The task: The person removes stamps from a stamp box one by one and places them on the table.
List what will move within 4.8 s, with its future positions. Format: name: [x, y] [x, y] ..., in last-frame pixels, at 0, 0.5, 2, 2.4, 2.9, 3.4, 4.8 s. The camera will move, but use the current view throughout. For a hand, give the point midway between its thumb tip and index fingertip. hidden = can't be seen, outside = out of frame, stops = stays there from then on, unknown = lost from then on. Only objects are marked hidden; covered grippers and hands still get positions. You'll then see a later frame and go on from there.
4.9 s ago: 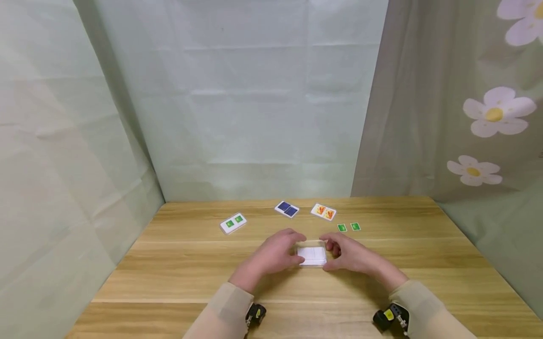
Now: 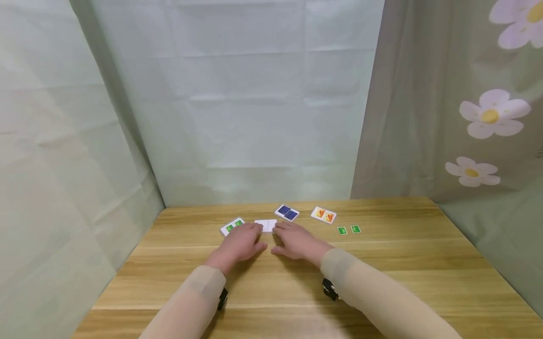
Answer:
white stamp box base: [232, 227] [232, 227] [235, 227] [235, 230] [244, 243] [265, 253] [313, 266]
clear plastic lid: [232, 226] [232, 226] [235, 226] [235, 229] [244, 242] [265, 251] [314, 265]
green stamp: [238, 223] [238, 223] [238, 224] [238, 227] [248, 239] [270, 249] [321, 265]
green stamp: [229, 228] [229, 228] [231, 227] [230, 232] [238, 245] [259, 253] [308, 264]
left hand: [255, 237] [252, 234] [224, 230] [222, 232] [229, 245] [251, 253] [298, 267]
right hand: [264, 240] [262, 236] [285, 257] [291, 259] [297, 261] [302, 261] [313, 267]

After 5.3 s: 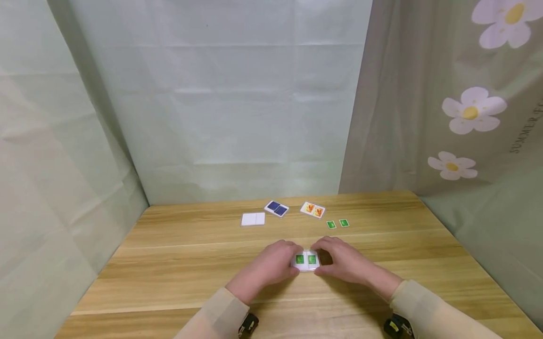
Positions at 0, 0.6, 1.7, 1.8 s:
clear plastic lid: [305, 259] [306, 258] [302, 253] [294, 250]
left hand: [290, 264] [292, 263] [284, 254] [278, 251]

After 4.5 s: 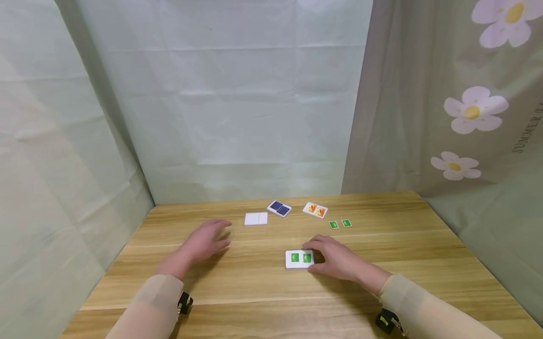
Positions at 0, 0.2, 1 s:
left hand: [221, 233] [233, 234] [274, 247]

